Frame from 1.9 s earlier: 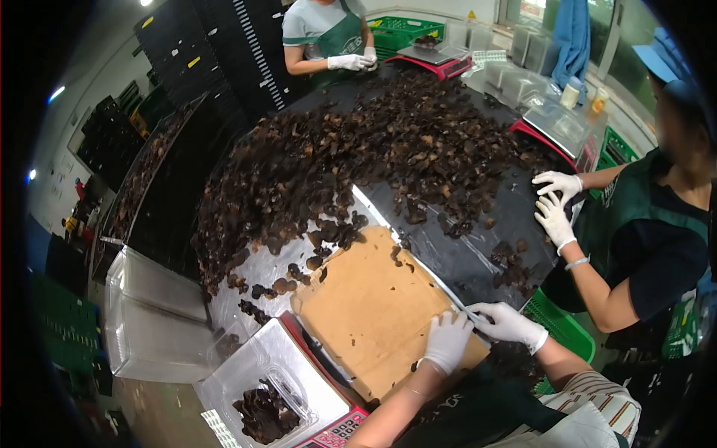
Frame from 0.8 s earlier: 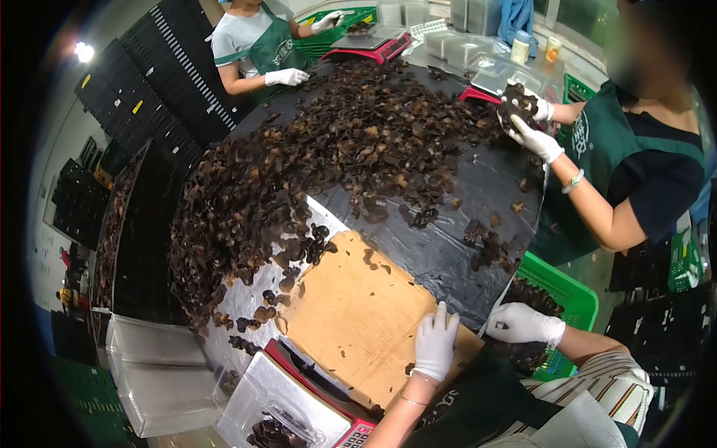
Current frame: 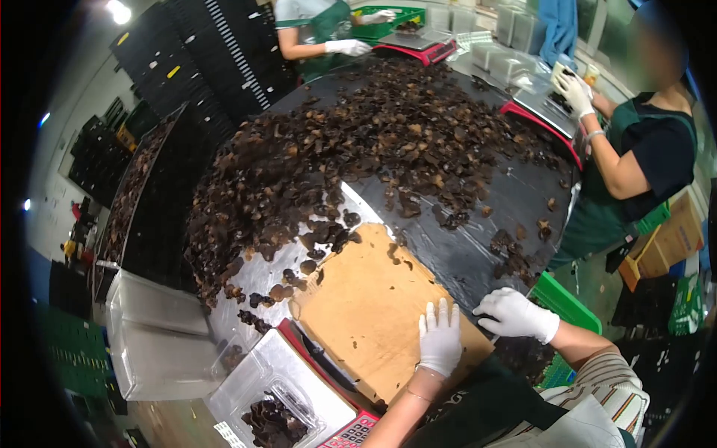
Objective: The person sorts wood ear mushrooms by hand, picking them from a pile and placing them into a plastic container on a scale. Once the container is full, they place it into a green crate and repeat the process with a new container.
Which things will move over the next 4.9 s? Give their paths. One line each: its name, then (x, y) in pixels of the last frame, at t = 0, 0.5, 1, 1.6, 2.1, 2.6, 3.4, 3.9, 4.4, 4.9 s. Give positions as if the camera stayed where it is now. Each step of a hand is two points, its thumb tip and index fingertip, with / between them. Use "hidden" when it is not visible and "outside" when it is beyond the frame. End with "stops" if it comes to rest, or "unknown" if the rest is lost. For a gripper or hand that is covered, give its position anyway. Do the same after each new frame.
heap of wood ear mushrooms: (274, 190) (274, 190) (265, 187) (279, 211) (282, 241) (313, 241) (352, 267) (362, 279) (350, 288) (364, 302)
handful of wood ear mushrooms: hidden hidden hidden hidden hidden hidden hidden hidden (379, 376) (399, 380)
left hand: (456, 331)/(453, 306) (424, 398)/(415, 358) (193, 259)/(196, 269) (231, 245)/(231, 252) (212, 287)/(216, 290) (262, 234)/(279, 237) (236, 274)/(239, 283) (309, 240)/(299, 240) (293, 307)/(287, 277) (416, 419)/(409, 394)
right hand: (484, 322)/(479, 314) (396, 290)/(387, 279) (295, 132)/(301, 125) (289, 172)/(291, 160) (322, 170)/(318, 159) (297, 194)/(288, 186) (320, 175)/(319, 173) (311, 241)/(311, 233) (387, 267)/(369, 245) (442, 386)/(433, 381)

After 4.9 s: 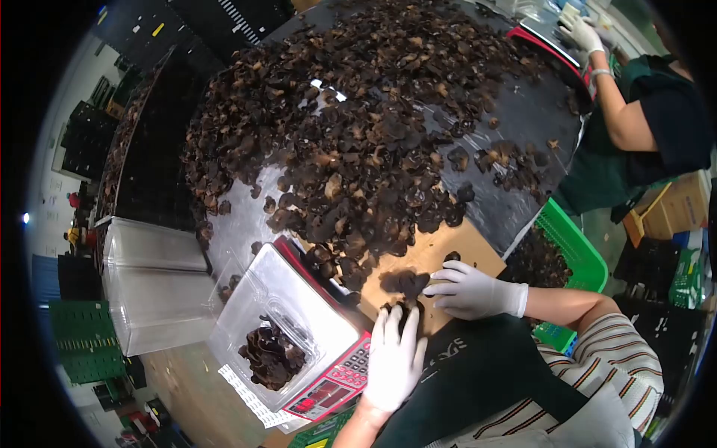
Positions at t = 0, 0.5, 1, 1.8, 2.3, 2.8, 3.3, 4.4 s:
handful of wood ear mushrooms: (403, 293) (420, 278) (415, 285) (426, 284) (436, 288) (375, 313) (422, 289) (414, 270)
left hand: (423, 341)/(415, 311) (423, 303)/(422, 282) (430, 295)/(406, 267) (434, 293)/(422, 268) (440, 290)/(429, 266) (374, 312)/(363, 297) (434, 304)/(411, 270) (423, 280)/(405, 255)
right hand: (450, 306)/(440, 299) (436, 275)/(425, 257) (439, 280)/(433, 267) (469, 255)/(465, 244) (442, 273)/(434, 271) (419, 303)/(402, 287) (430, 278)/(426, 298) (442, 279)/(429, 268)

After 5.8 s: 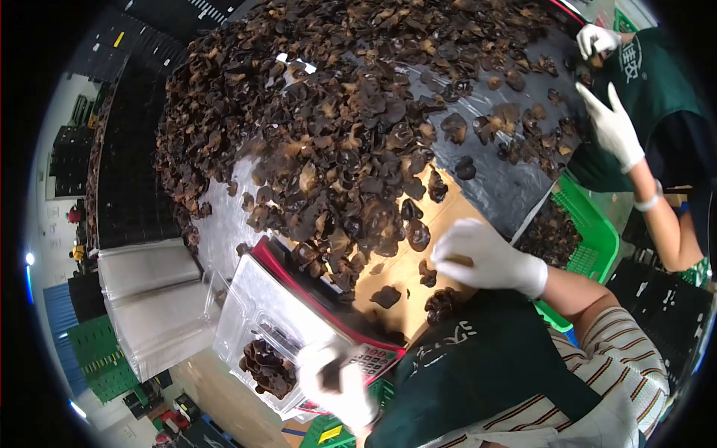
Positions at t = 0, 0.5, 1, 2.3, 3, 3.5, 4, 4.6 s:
handful of wood ear mushrooms: (333, 372) (273, 369) hidden hidden hidden hidden hidden hidden
handful of wood ear mushrooms: (443, 305) (443, 305) (413, 285) (354, 373) (244, 389) (244, 389) hidden hidden
left hand: (353, 359)/(331, 351) (339, 326)/(324, 313) (416, 279)/(408, 266) (373, 371)/(344, 345) (235, 413)/(226, 400) (221, 408)/(210, 395) (255, 366)/(235, 354) (259, 367)/(242, 354)
right hand: (441, 271)/(441, 264) (436, 240)/(434, 238) (437, 224)/(433, 216) (396, 297)/(373, 292) (273, 357)/(235, 353) (363, 265)/(342, 258) (315, 317)/(309, 316) (283, 344)/(278, 336)

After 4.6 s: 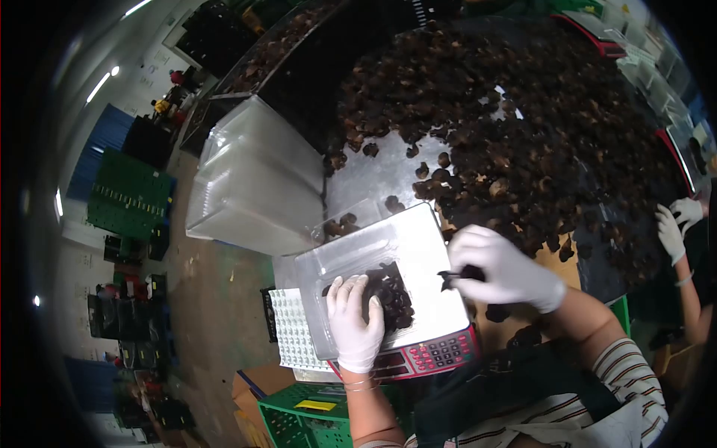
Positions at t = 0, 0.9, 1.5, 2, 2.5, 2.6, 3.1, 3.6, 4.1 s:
handful of wood ear mushrooms: hidden (521, 305) (526, 310) (533, 291) (522, 290) (521, 288) (510, 278) (533, 298) (517, 321)
left hand: (370, 300)/(364, 280) (527, 308)/(531, 281) (534, 313)/(535, 289) (532, 306)/(519, 272) (528, 304)/(525, 270) (527, 315)/(527, 279) (516, 293)/(517, 270) (538, 303)/(530, 278) (523, 321)/(519, 322)
right hand: (460, 284)/(460, 275) (559, 281)/(560, 281) (539, 304)/(542, 274) (542, 308)/(536, 268) (576, 297)/(571, 292) (553, 272)/(549, 265) (558, 271)/(556, 269) (545, 288)/(540, 293) (529, 276)/(524, 271)

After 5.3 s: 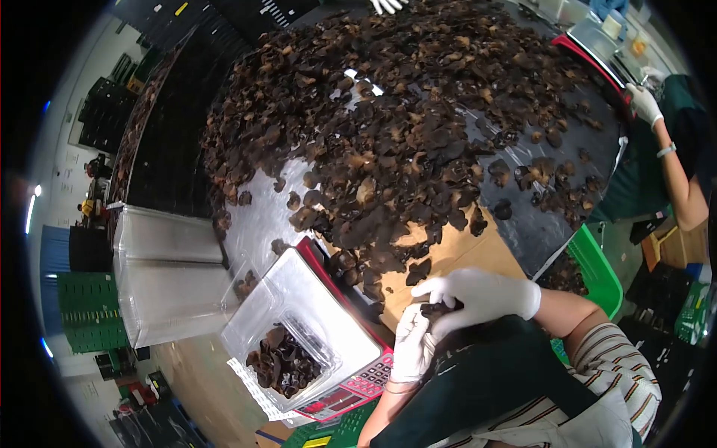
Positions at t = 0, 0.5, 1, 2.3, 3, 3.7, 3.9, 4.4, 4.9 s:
clear plastic clamshell container: (285, 354) (285, 354) (285, 354) (285, 354) (285, 354) (300, 348) (302, 348) (311, 347) (315, 350)
handful of wood ear mushrooms: (434, 314) (452, 335) (453, 338) (267, 364) (265, 374) hidden hidden hidden hidden
left hand: (422, 314)/(427, 305) (447, 332)/(454, 324) (452, 347)/(455, 332) (238, 371)/(234, 358) (223, 430)/(224, 413) (291, 392)/(287, 382) (290, 391)/(289, 381) (299, 399)/(295, 390) (315, 406)/(296, 394)
right hand: (434, 326)/(422, 297) (424, 290)/(413, 282) (435, 302)/(440, 301) (330, 318)/(322, 304) (277, 274)/(268, 272) (276, 289)/(261, 250) (268, 269)/(268, 220) (355, 351)/(341, 324) (365, 348)/(344, 329)

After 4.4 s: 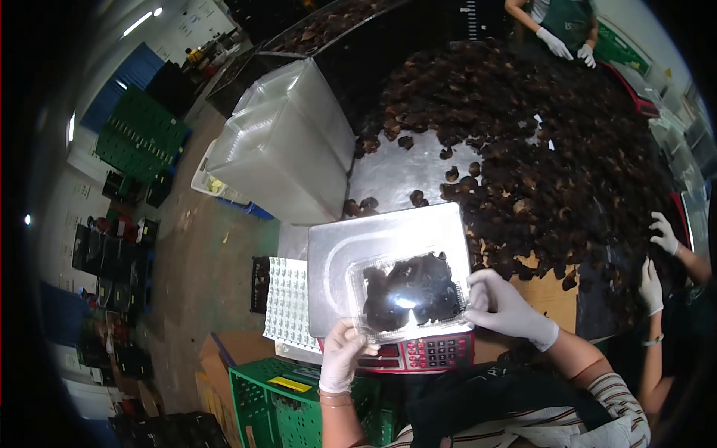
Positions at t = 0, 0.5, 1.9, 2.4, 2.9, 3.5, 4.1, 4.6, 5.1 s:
clear plastic clamshell container: (409, 293) (409, 298) (327, 404) (359, 427) hidden hidden hidden hidden hidden
clear plastic clamshell container: hidden hidden hidden hidden (223, 144) (188, 112) (399, 281) (445, 274) (445, 274)
handful of wood ear mushrooms: hidden hidden hidden hidden hidden hidden (563, 299) (545, 309) (540, 308)
left hand: (361, 333)/(359, 323) (374, 348)/(362, 327) (327, 418)/(324, 423) (194, 198)/(185, 184) (208, 151)/(204, 153) (180, 158)/(176, 162) (356, 302)/(344, 277) (536, 330)/(542, 303) (531, 318)/(528, 295)
right hand: (467, 314)/(467, 286) (474, 316)/(471, 291) (468, 338)/(456, 322) (537, 309)/(535, 292) (479, 284)/(475, 275) (466, 256)/(466, 244) (571, 281)/(552, 281) (560, 312)/(544, 298) (556, 317)/(560, 292)

